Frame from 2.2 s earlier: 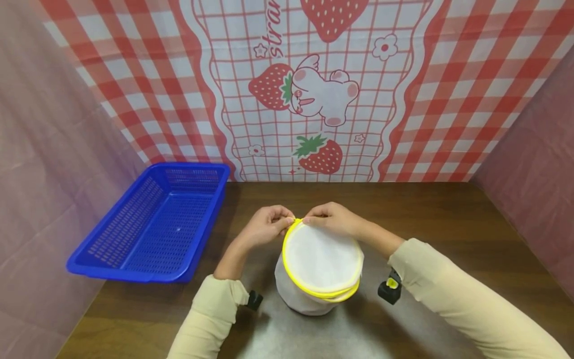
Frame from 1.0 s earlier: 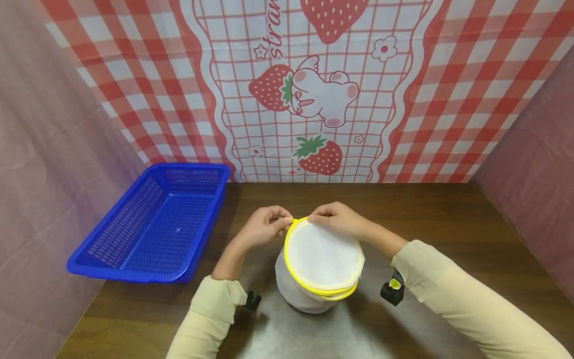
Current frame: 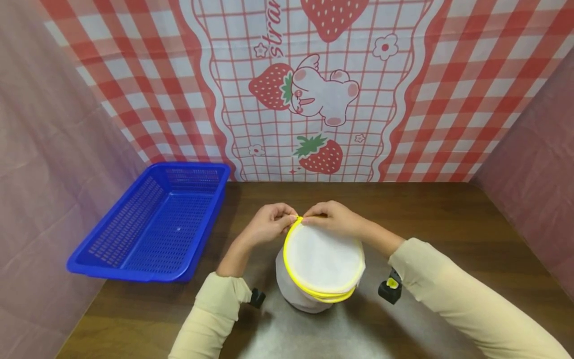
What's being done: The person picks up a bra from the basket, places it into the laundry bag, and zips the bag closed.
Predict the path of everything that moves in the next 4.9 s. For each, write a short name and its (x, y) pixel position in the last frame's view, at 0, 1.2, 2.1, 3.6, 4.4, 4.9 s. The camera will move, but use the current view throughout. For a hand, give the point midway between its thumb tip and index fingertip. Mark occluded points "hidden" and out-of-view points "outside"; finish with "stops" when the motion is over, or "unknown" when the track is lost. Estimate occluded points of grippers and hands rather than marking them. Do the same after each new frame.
white mesh laundry bag with yellow zipper: (321, 264) (317, 263) (317, 262) (316, 262) (314, 259) (309, 257)

